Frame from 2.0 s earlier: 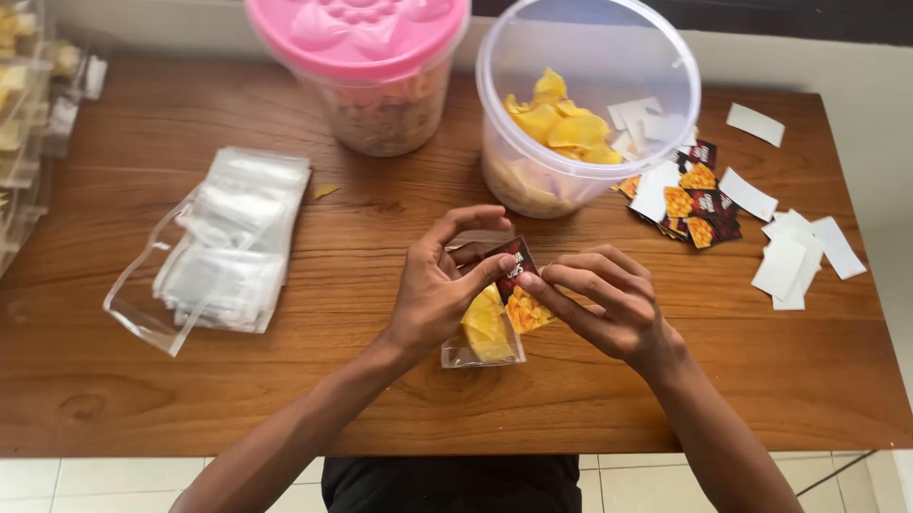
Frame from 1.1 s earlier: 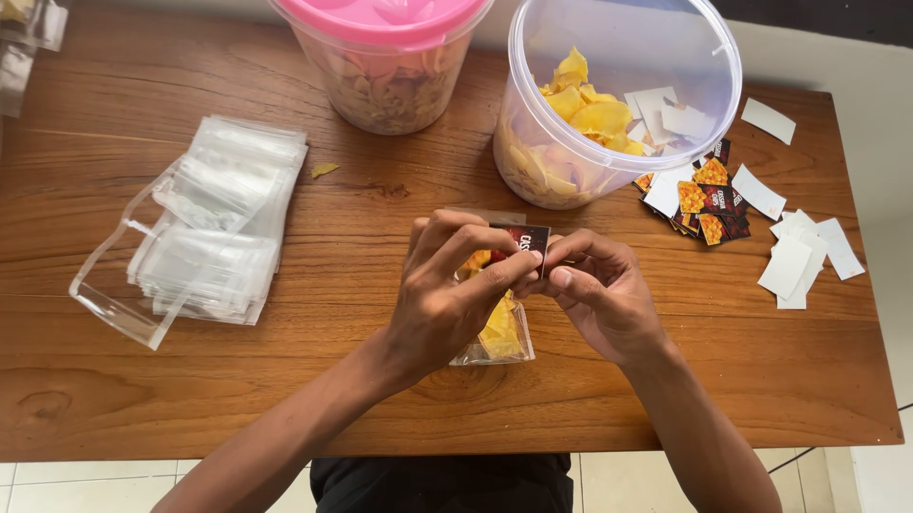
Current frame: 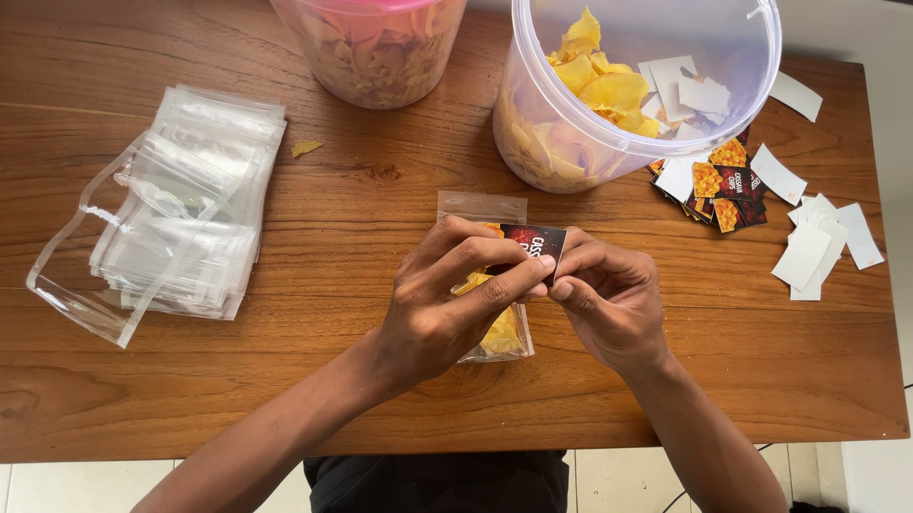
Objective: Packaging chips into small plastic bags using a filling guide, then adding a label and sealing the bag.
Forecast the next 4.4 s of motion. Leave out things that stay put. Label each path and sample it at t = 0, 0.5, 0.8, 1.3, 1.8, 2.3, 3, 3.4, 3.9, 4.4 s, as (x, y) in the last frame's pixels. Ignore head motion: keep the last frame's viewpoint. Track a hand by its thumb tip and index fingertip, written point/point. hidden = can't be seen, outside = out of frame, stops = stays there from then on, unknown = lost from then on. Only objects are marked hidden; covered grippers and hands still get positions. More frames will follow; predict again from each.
dark red cassava chips label sticker: (522, 249) (519, 242) (525, 225) (525, 233) (528, 230) (524, 224) (528, 228) (529, 227) (537, 237) (548, 240)
right hand: (549, 286)/(549, 281) (552, 285)/(552, 277) (563, 265)/(563, 260) (556, 265)/(561, 267) (557, 262)/(557, 263) (557, 264)/(557, 261) (553, 267)/(552, 260) (549, 262)/(547, 258) (549, 267)/(546, 260) (546, 269)/(544, 264)

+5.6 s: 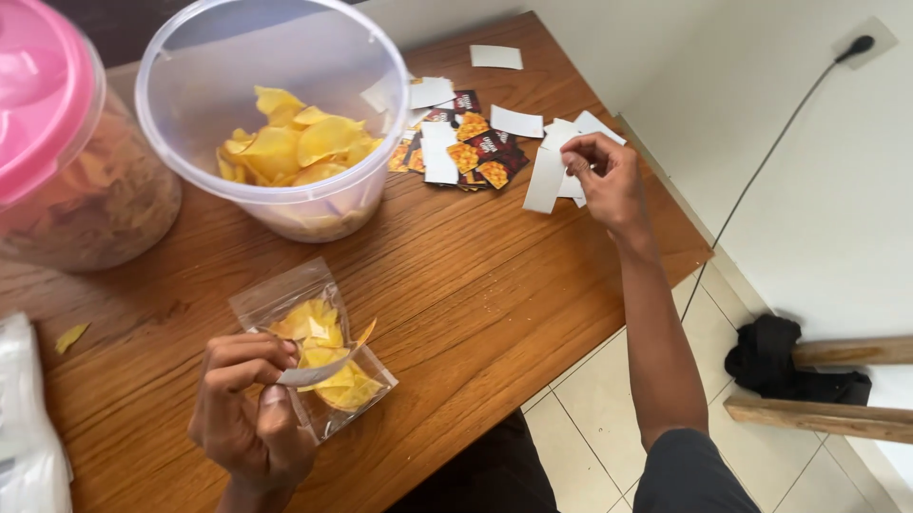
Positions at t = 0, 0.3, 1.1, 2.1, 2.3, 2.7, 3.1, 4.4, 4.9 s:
dark red cassava chips label sticker: (331, 368) (339, 340) (281, 381) (311, 356) (313, 361) (313, 361) (314, 359) (303, 355) (313, 357)
clear zip bag filled with chips: (317, 346) (317, 346) (317, 346) (317, 346) (317, 346) (317, 346) (317, 346) (303, 341) (301, 337)
white sticker backing paper: (548, 177) (574, 187) stops
left hand: (268, 381)/(280, 388) (287, 360)/(291, 358) (185, 346)/(206, 305) (320, 418)/(294, 394) (334, 419)/(318, 403) (343, 418)/(325, 392) (357, 411)/(334, 393) (294, 403)/(284, 364) (329, 353)/(264, 303)
right hand: (563, 154)/(560, 153) (570, 139)/(558, 143) (273, 364)/(253, 337) (294, 320)/(297, 326) (298, 322)/(297, 330) (294, 328)/(294, 330) (292, 325)/(295, 330) (295, 324)/(266, 286) (333, 416)/(279, 328)

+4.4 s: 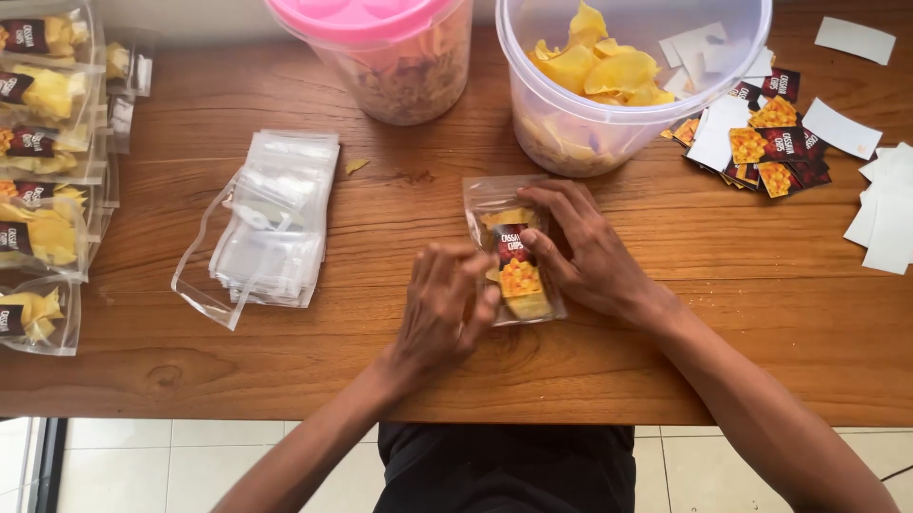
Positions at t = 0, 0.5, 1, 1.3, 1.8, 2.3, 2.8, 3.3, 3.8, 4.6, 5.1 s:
dark red cassava chips label sticker: (516, 261) (522, 267) (527, 258) (524, 265) (516, 264) (515, 258) (517, 264) (494, 317) (452, 359) outside outside
clear zip bag filled with chips: (511, 251) (509, 247) (515, 246) (516, 246) (510, 248) (512, 241) (511, 236) (501, 283) (484, 317) (32, 248) (29, 263)
left hand: (492, 295)/(497, 260) (532, 271)/(503, 202) (535, 276)/(504, 205) (537, 279)/(503, 205) (462, 233)/(446, 178) (469, 216)/(463, 202) (459, 218)/(462, 212) (474, 236)/(468, 248) (416, 255)/(432, 291) (359, 189)/(384, 193) (423, 178)/(429, 164)
right hand: (525, 231)/(516, 189) (518, 324)/(508, 229) (522, 294)/(534, 215) (512, 313)/(507, 229) (496, 334)/(504, 235) (476, 363)/(461, 275) (482, 346)/(468, 264) (520, 237)/(512, 232) (481, 279)/(490, 293) (15, 286)/(31, 274) outside/(37, 252)

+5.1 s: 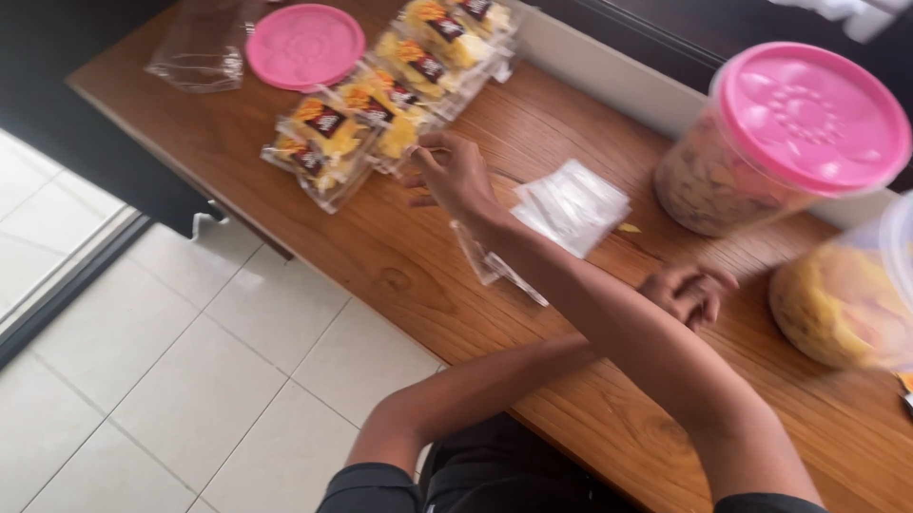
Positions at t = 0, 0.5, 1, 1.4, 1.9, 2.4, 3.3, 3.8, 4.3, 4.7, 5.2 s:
empty clear zip bag: (496, 245) (496, 245) (505, 234) (601, 254) (764, 310) (812, 348) (812, 329) (844, 332) (834, 323) (817, 325) (835, 317)
left hand: (716, 280)/(736, 275) (634, 277)/(714, 277) (582, 249)/(576, 217) (628, 261)/(642, 255) (875, 374)/(873, 333) (854, 399)/(890, 349) (839, 378)/(873, 355) (857, 384)/(893, 372) (823, 368)/(856, 368) (829, 383)/(827, 378) (796, 373)/(808, 358)
right hand: (407, 149)/(417, 144) (635, 397)/(633, 323) (733, 377)/(729, 351) (702, 320)/(733, 278) (847, 345)/(839, 330) (829, 371)/(814, 343) (816, 366)/(812, 345) (824, 374)/(842, 355) (818, 369)/(825, 349) (806, 371)/(791, 361) (830, 370)/(805, 372)

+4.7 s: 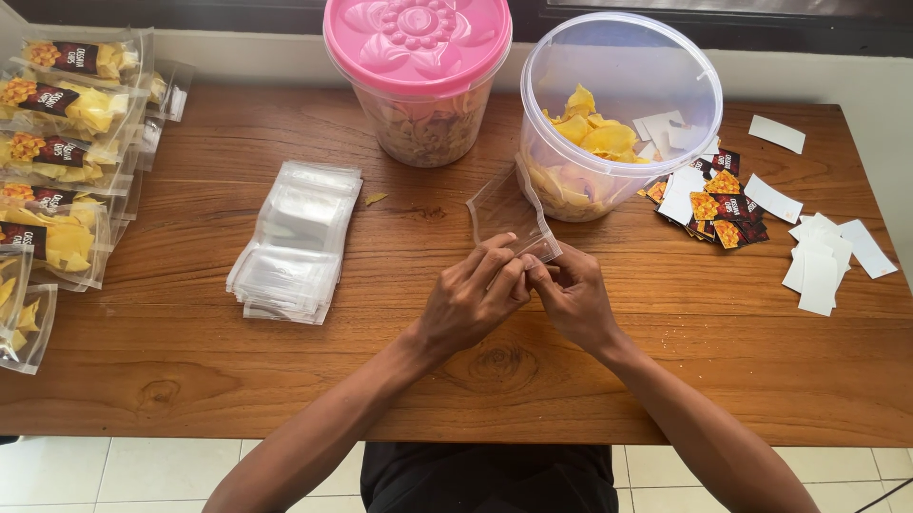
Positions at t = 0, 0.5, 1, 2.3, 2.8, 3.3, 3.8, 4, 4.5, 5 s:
empty clear zip bag: (511, 217) (518, 202) (508, 213) (498, 215) (510, 224) (465, 248) (456, 247) (456, 249) (462, 251) (464, 246)
left hand: (520, 272)/(520, 267) (513, 270)/(515, 251) (504, 269)/(495, 273) (518, 265)/(507, 265) (485, 254)/(491, 284) (422, 203)/(409, 176) (414, 209)/(457, 199) (424, 200)/(454, 188) (418, 203)/(434, 182) (449, 212)/(459, 185)
right hand: (529, 259)/(517, 257) (528, 255)/(518, 265) (533, 263)/(546, 284) (514, 281)/(513, 262) (509, 279)/(521, 218) (496, 302)/(466, 276) (467, 335)/(450, 274) (475, 320)/(450, 270) (479, 322)/(450, 280) (477, 320)/(452, 269)

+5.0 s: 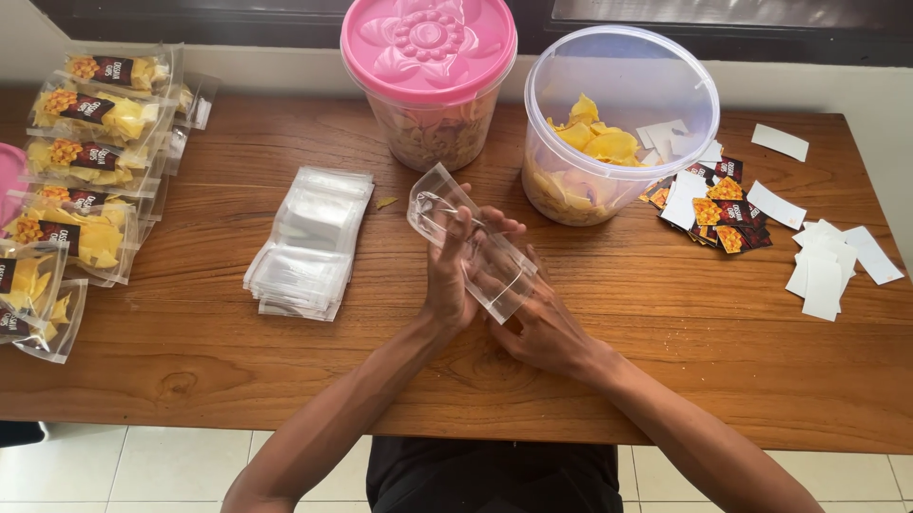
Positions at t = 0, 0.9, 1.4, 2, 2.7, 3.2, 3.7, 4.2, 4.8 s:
empty clear zip bag: (472, 244) (463, 245) (471, 231) (466, 222) (443, 217) stops
yellow cassava chip: hidden hidden hidden hidden hidden (608, 133) (614, 98) (635, 84) (509, 244)
left hand: (458, 209)/(468, 186) (428, 209)/(473, 196) (490, 225)/(469, 206) (493, 236)/(489, 203) (444, 213)/(451, 193) (447, 217)/(455, 195) (441, 215)/(459, 192) (422, 212)/(461, 196) (448, 233)/(468, 190)
right hand: (484, 316)/(460, 266) (479, 321)/(460, 278) (491, 303)/(469, 258) (497, 297)/(484, 247) (603, 140)/(597, 109) (616, 143)/(604, 124) (637, 115)/(630, 95) (652, 84)/(635, 79) (530, 246)/(519, 244)

